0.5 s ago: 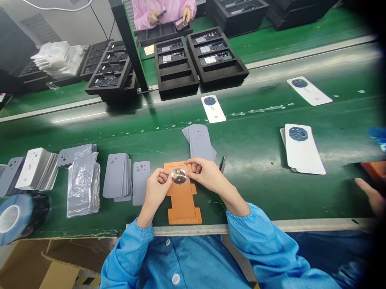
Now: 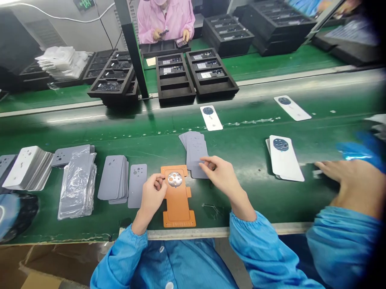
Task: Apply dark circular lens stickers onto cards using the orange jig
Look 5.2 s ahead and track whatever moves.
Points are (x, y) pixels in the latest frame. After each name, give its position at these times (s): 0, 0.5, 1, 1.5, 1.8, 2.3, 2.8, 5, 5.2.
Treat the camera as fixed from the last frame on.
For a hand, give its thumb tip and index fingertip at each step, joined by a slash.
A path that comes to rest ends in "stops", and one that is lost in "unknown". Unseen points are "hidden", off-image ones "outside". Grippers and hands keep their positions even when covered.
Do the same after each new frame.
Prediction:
gray and white phone back card: (198, 157) (198, 156) (169, 184) (174, 198) (174, 197) (171, 191) (172, 194) (187, 116) (187, 116)
clear strip of dark lens stickers: hidden hidden hidden hidden hidden hidden hidden (5, 251) outside
left hand: (164, 183)/(166, 179) (173, 192)/(176, 191) (167, 186)/(169, 183) (166, 200)/(167, 188) (182, 233)/(179, 206) (176, 225)/(180, 206) (172, 219)/(172, 202) (41, 245)/(50, 241) (13, 282)/(29, 275)
right hand: (200, 165)/(198, 161) (201, 175)/(195, 164) (178, 210)/(172, 203) (180, 188)/(171, 172) (179, 186)/(172, 172) (161, 199)/(163, 178) (176, 198)/(178, 182) unknown

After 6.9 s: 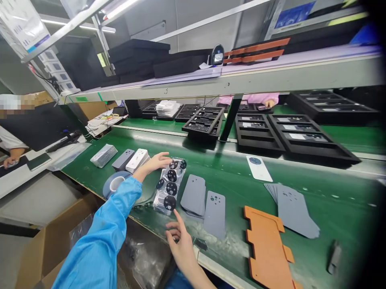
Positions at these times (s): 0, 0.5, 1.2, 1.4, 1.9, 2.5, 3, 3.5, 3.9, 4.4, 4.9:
clear strip of dark lens stickers: (171, 183) (179, 187) (187, 180) (188, 178) (188, 177) (185, 179) (175, 168) (193, 169) (198, 176) (175, 179) (174, 182)
left hand: (172, 160)/(171, 154) (181, 177)/(180, 164) (189, 167)/(189, 158) (188, 170)/(186, 159) (180, 196)/(175, 186) (175, 188)/(171, 185) (165, 180)/(168, 173) (194, 211)/(199, 207) (185, 166)/(182, 167) (175, 149)/(174, 152) (172, 149)/(172, 152)
right hand: (168, 230)/(174, 210) (178, 228)/(180, 212) (184, 236)/(182, 220) (184, 234)/(184, 221) (183, 227)/(186, 213) (180, 223)/(182, 207) (182, 212)/(184, 200) (192, 198)/(187, 197) (196, 200)/(189, 196) (184, 211)/(183, 207) (179, 221)/(181, 213)

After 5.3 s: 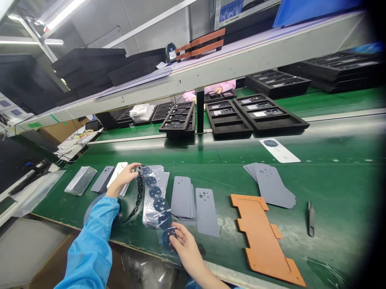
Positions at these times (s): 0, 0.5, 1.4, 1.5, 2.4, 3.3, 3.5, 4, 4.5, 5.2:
clear strip of dark lens stickers: (156, 194) (152, 192) (148, 206) (149, 208) (136, 206) (132, 214) (132, 214) (131, 209) (133, 215) (131, 214)
dark circular lens sticker: hidden hidden hidden hidden hidden hidden hidden hidden (146, 248) (142, 240)
left hand: (139, 171)/(142, 164) (140, 159)/(141, 156) (134, 182)/(127, 174) (132, 184)/(124, 176) (134, 221)/(131, 220) (161, 236)/(161, 230) (187, 231)/(188, 223) (148, 234)/(149, 237) (147, 258)/(147, 257) (150, 256)/(144, 247)
right hand: (167, 236)/(170, 226) (164, 252)/(164, 234) (166, 260)/(163, 240) (167, 260)/(164, 238) (157, 250)/(151, 238) (194, 217)/(189, 212) (203, 222)/(199, 206) (212, 238)/(206, 226) (155, 256)/(149, 245) (151, 244)/(147, 242)

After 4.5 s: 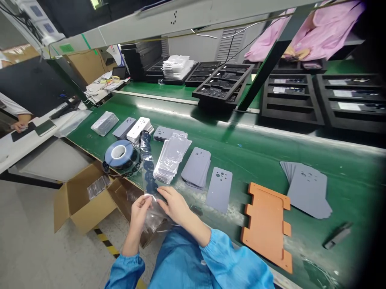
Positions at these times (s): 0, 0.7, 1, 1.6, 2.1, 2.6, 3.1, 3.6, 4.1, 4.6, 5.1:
dark circular lens sticker: (153, 191) (151, 185) (154, 189) (158, 190) (169, 194) (215, 206) (277, 233) (276, 206) stops
left hand: (153, 198)/(152, 197) (155, 197)/(151, 190) (156, 198)/(150, 190) (161, 201)/(157, 196) (158, 202)/(144, 189) (217, 218)/(215, 221) (264, 226)/(259, 229) (264, 199)/(262, 199) (263, 201)/(260, 198) stops
right hand: (160, 199)/(156, 191) (159, 190)/(155, 188) (161, 188)/(159, 187) (159, 197)/(158, 198) (176, 194)/(174, 195) (227, 213)/(220, 210) (275, 245)/(265, 232) (289, 206)/(280, 204) (289, 206)/(280, 203) (291, 208)/(283, 204) (290, 208)/(283, 205)

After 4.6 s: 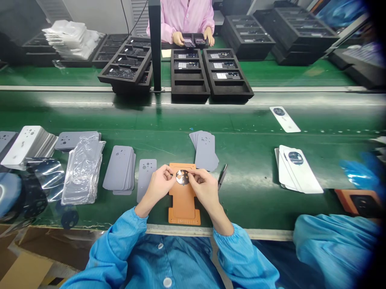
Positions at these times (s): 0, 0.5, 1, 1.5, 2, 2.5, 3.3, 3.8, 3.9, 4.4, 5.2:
gray and white phone back card: (206, 151) (206, 151) (206, 151) (206, 151) (206, 151) (205, 151) (188, 177) (185, 204) (184, 204) stops
left hand: (175, 178)/(173, 176) (174, 178)/(173, 176) (175, 178)/(172, 176) (175, 178)/(172, 176) (175, 179)/(173, 176) (172, 180)/(172, 177) (188, 178)/(191, 176) (188, 206)/(189, 195) (184, 204)/(185, 194) (176, 213)/(183, 196) (177, 213)/(183, 195)
right hand: (190, 174)/(186, 173) (190, 174)/(187, 173) (190, 174)/(191, 172) (190, 173)/(191, 173) (190, 177)/(191, 173) (207, 170)/(202, 161) (207, 197)/(198, 197) (194, 194)/(197, 172) (191, 193)/(191, 170) (190, 190)/(181, 174) (185, 192)/(187, 178)

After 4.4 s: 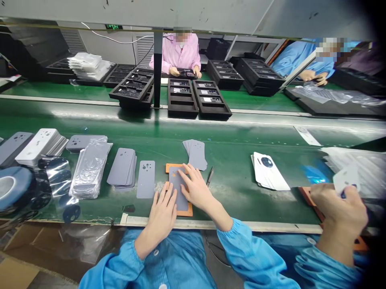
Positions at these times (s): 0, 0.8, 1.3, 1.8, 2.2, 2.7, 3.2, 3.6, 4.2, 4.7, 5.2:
clear strip of dark lens stickers: (62, 185) (62, 185) (62, 185) (62, 185) (62, 185) (60, 198) (60, 204) (61, 205) (61, 205) (54, 206) (54, 205)
gray and white phone back card: (178, 189) (178, 183) (158, 185) (157, 142) (161, 130) (129, 142) stops
dark circular lens sticker: hidden hidden hidden (69, 215) (69, 215) (68, 218) (82, 222) (82, 222) (82, 221) (79, 220) (64, 228)
left hand: (172, 205)/(179, 190) (174, 204)/(178, 188) (162, 188)/(156, 178) (123, 191)/(121, 183) (61, 231)/(48, 232) (71, 226)/(68, 226) (89, 230)/(93, 225) (91, 230)/(94, 225) (86, 232)/(71, 223) (73, 229)/(76, 226) (52, 237)/(57, 232)
right hand: (184, 184)/(177, 171) (180, 187)/(181, 176) (176, 192)/(173, 183) (169, 146)/(171, 144) (172, 132)/(175, 130) (141, 162)/(144, 160) (88, 229)/(84, 215) (90, 224)/(84, 221) (92, 222)/(88, 225) (95, 224)/(91, 222) (101, 226)/(100, 221)

